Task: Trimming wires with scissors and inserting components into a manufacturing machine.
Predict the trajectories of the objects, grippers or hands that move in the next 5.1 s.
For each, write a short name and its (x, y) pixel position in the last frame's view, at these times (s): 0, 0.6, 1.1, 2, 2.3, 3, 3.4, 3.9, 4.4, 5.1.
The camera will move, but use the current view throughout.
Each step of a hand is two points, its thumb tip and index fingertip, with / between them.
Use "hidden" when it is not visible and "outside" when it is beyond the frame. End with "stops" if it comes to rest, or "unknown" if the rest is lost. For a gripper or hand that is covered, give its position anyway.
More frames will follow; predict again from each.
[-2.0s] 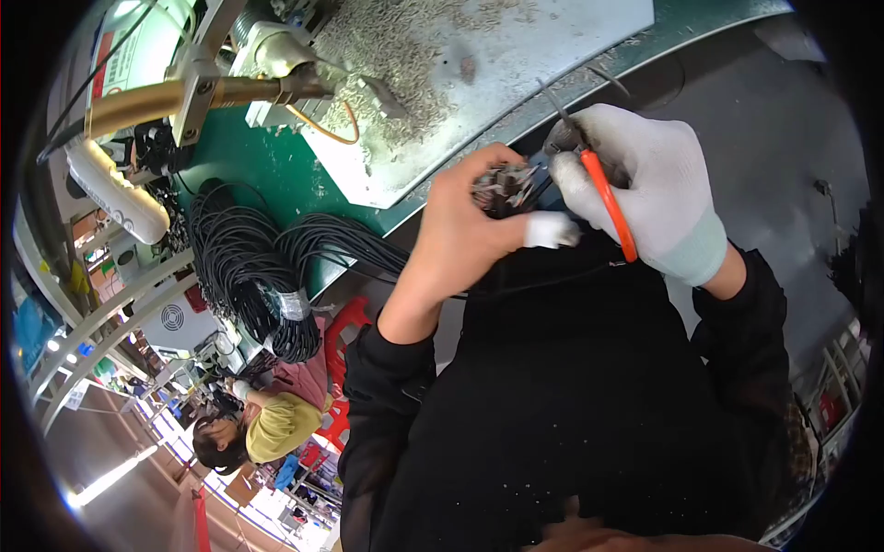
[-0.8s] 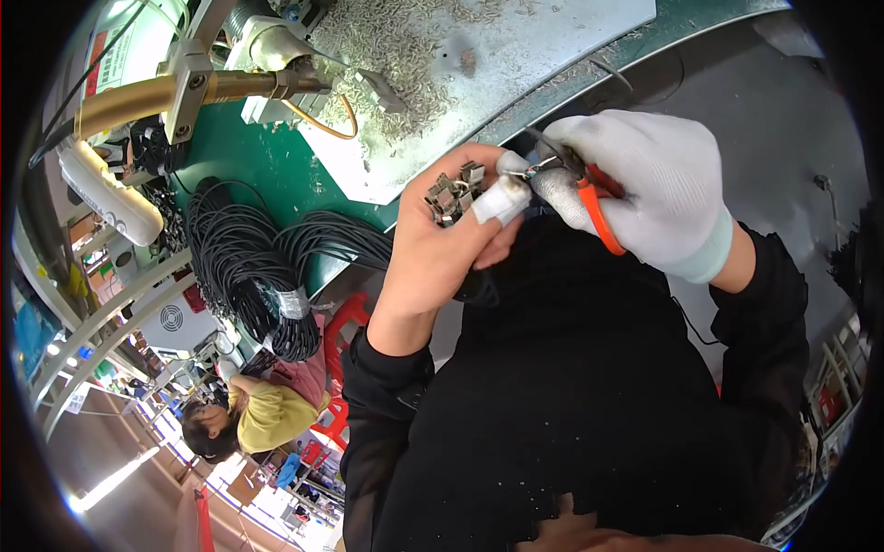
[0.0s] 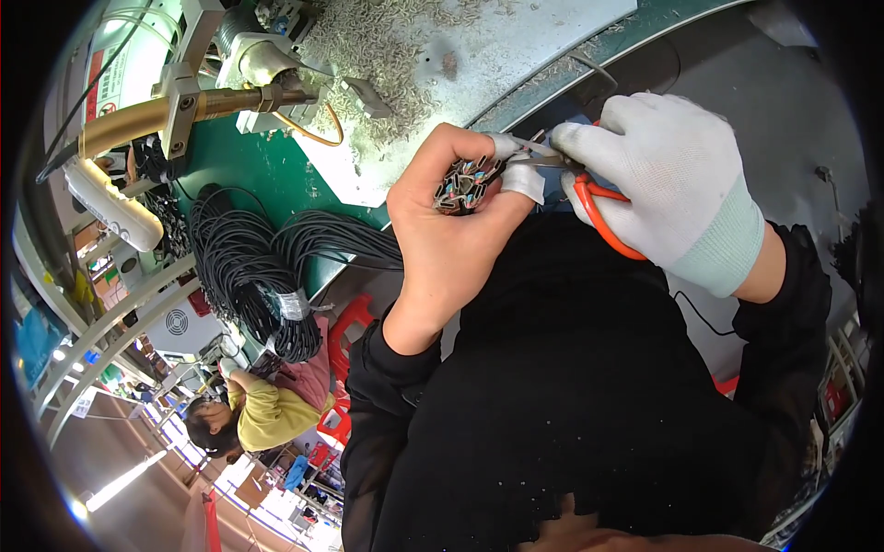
orange-handled scissors: (587, 193) (605, 196) (574, 201) (504, 133) (395, 81) (393, 67) (393, 71) (445, 64) (497, 159) (570, 160)
bunch of black cables with metal connectors: (464, 189) (479, 190) (439, 181) (345, 188) (333, 150) (334, 151) (344, 159) (308, 165) (408, 216) (452, 224)
left hand: (525, 178)/(497, 164) (530, 178)/(509, 160) (504, 157)/(472, 153) (363, 164)/(361, 157) (344, 118)/(346, 110) (352, 113)/(347, 123) (353, 115)/(351, 126) (326, 143)/(328, 141) (468, 215)/(451, 189) (504, 202)/(485, 156)
right hand: (593, 168)/(585, 134) (621, 173)/(613, 151) (545, 196)/(540, 166) (469, 130)/(490, 128) (362, 84)/(400, 85) (357, 85)/(393, 67) (361, 90)/(387, 93) (402, 84)/(424, 85) (470, 181)/(476, 155) (517, 152)/(548, 187)

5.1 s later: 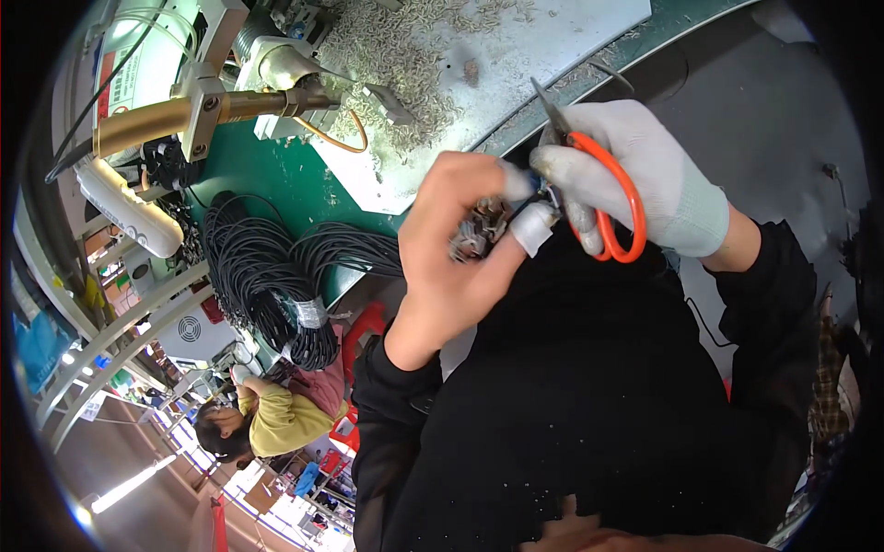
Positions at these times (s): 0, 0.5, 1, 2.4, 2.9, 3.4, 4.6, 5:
orange-handled scissors: (591, 168) (582, 231) (529, 219) (528, 152) (412, 77) (404, 78) (467, 204) (551, 182)
bunch of black cables with metal connectors: (478, 232) (487, 279) (394, 226) (366, 195) (350, 162) (355, 163) (401, 212) (465, 236)
left hand: (527, 210)/(510, 165) (515, 263)/(541, 261) (449, 202)/(429, 189) (402, 174)/(397, 169) (368, 119)/(365, 125) (371, 122)/(368, 142) (412, 194)/(428, 155) (505, 223)/(481, 175)
right hand: (542, 161)/(570, 195) (555, 262)/(556, 259) (519, 189)/(501, 159) (484, 161)/(492, 164) (378, 101)/(415, 81) (368, 110)/(386, 93) (441, 207)/(435, 189) (515, 174)/(522, 197)

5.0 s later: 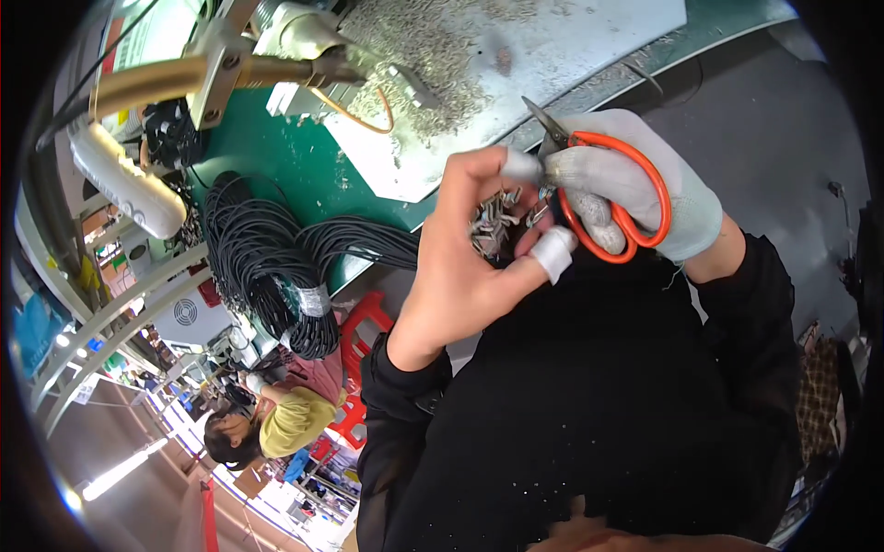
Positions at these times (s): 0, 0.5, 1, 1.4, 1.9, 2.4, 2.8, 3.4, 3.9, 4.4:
orange-handled scissors: (597, 177) (626, 205) (575, 211) (588, 214) (620, 225) (570, 218) (575, 208) (443, 55) (455, 59) (449, 60)
bunch of black cables with metal connectors: (497, 226) (528, 276) (423, 208) (456, 209) (479, 209) (454, 196) (419, 184) (368, 136) (384, 149) (373, 142)
left hand: (540, 216)/(519, 163) (525, 228)/(549, 208) (504, 200)/(475, 188) (523, 198)/(488, 189) (544, 196)/(520, 177) (519, 180)/(493, 174) (471, 166)/(462, 160) (390, 99)/(388, 110) (404, 106)/(390, 99) (395, 92)/(387, 99)
right hand: (562, 164)/(563, 190) (585, 205)/(600, 227) (549, 190)/(550, 159) (605, 198)/(590, 164) (623, 205)/(621, 184) (560, 189)/(558, 171) (537, 197)/(541, 197) (397, 63)/(448, 79) (432, 100)/(426, 82) (416, 76)/(446, 92)

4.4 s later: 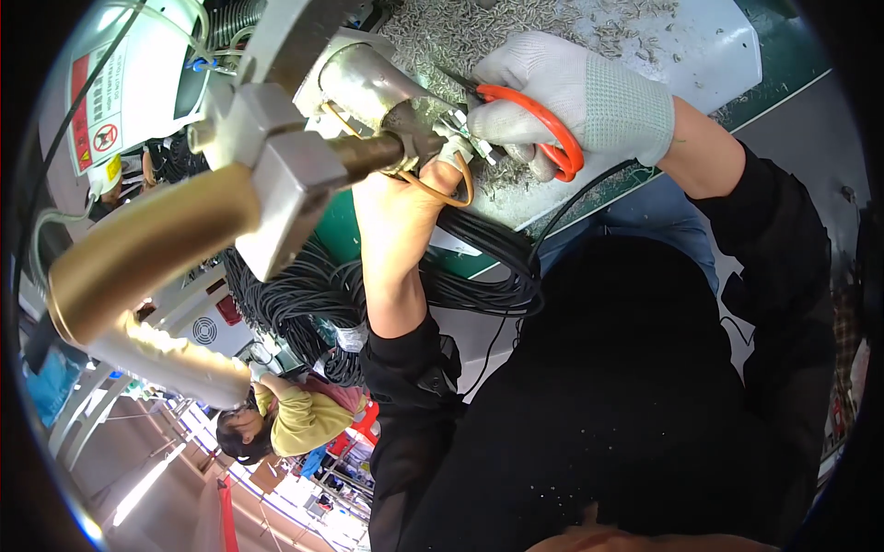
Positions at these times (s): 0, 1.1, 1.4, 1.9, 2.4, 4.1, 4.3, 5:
orange-handled scissors: (518, 108) (511, 110) (517, 105) (538, 157) (536, 156) (524, 144) (524, 157) (630, 264)
bunch of black cables with metal connectors: (431, 200) (432, 211) (423, 196) (416, 179) (416, 179) (421, 186) (420, 193) (529, 296)
left hand: (458, 145)/(441, 144) (448, 158)/(428, 137) (451, 147)/(442, 146) (459, 149)/(447, 154) (457, 148)/(447, 161) (457, 162)/(451, 171) (463, 172)/(456, 175) (554, 285)/(553, 267)
right hand: (482, 127)/(513, 144) (503, 160)/(501, 146) (493, 147)/(502, 144) (542, 131)/(534, 111) (574, 131)/(568, 112) (480, 145)/(514, 137) (497, 160)/(521, 144) (619, 222)/(631, 199)

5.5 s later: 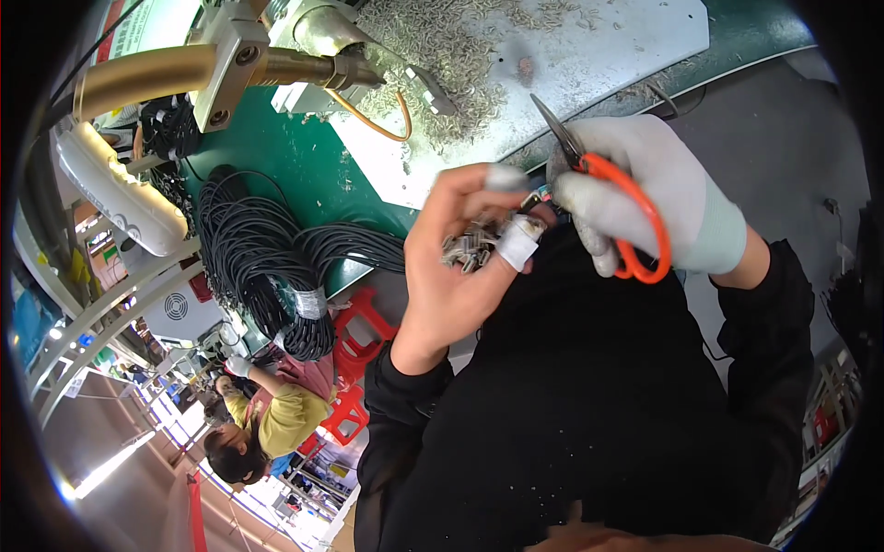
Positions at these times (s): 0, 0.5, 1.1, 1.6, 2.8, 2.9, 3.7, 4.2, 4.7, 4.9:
orange-handled scissors: (605, 182) (603, 200) (602, 207) (638, 235) (474, 70) (465, 60) (460, 70) (464, 62) stops
bunch of black cables with metal connectors: (470, 248) (476, 234) (459, 207) (495, 191) (370, 133) (381, 137) (376, 138) (399, 151) (376, 134) (370, 132)
left hand: (526, 222)/(501, 185) (534, 217)/(524, 193) (536, 209)/(532, 190) (569, 179)/(549, 163) (398, 114)/(393, 100) (396, 108)/(396, 98) (410, 114)/(402, 103) (411, 116)/(408, 107) (405, 105)/(404, 98) (407, 104)/(401, 97)
right hand: (559, 196)/(590, 215) (577, 209)/(593, 188) (579, 200)/(582, 167) (632, 226)/(630, 197) (443, 80)/(468, 68) (429, 79)/(457, 71) (414, 81)/(443, 80) (420, 66)/(453, 83) stops

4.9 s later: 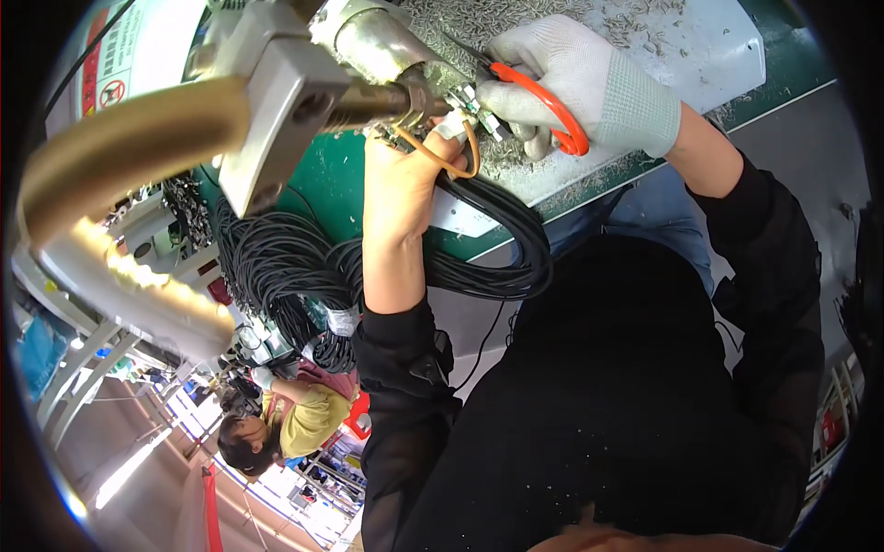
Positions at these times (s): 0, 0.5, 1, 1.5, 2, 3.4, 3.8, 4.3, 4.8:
orange-handled scissors: (525, 90) (616, 211) (641, 255) (690, 299) (688, 317) (649, 259) (547, 88) (531, 84) (531, 87)
bunch of black cables with metal connectors: (414, 155) (472, 224) (553, 272) (574, 356) (582, 379) (477, 219) (420, 156) (433, 168) (446, 182)
left hand: (454, 124)/(447, 116) (520, 216)/(525, 200) (604, 264)/(587, 219) (590, 323)/(623, 306) (610, 344)/(639, 339) (544, 205)/(531, 196) (456, 121)/(445, 128) (471, 118)/(452, 127) (461, 127)/(450, 132)
right hand: (482, 95)/(511, 108) (593, 213)/(605, 192) (626, 257)/(642, 232) (655, 288)/(665, 320) (671, 342)/(660, 316) (620, 243)/(620, 225) (514, 117)/(527, 86) (486, 96)/(515, 110) (489, 103)/(513, 119)

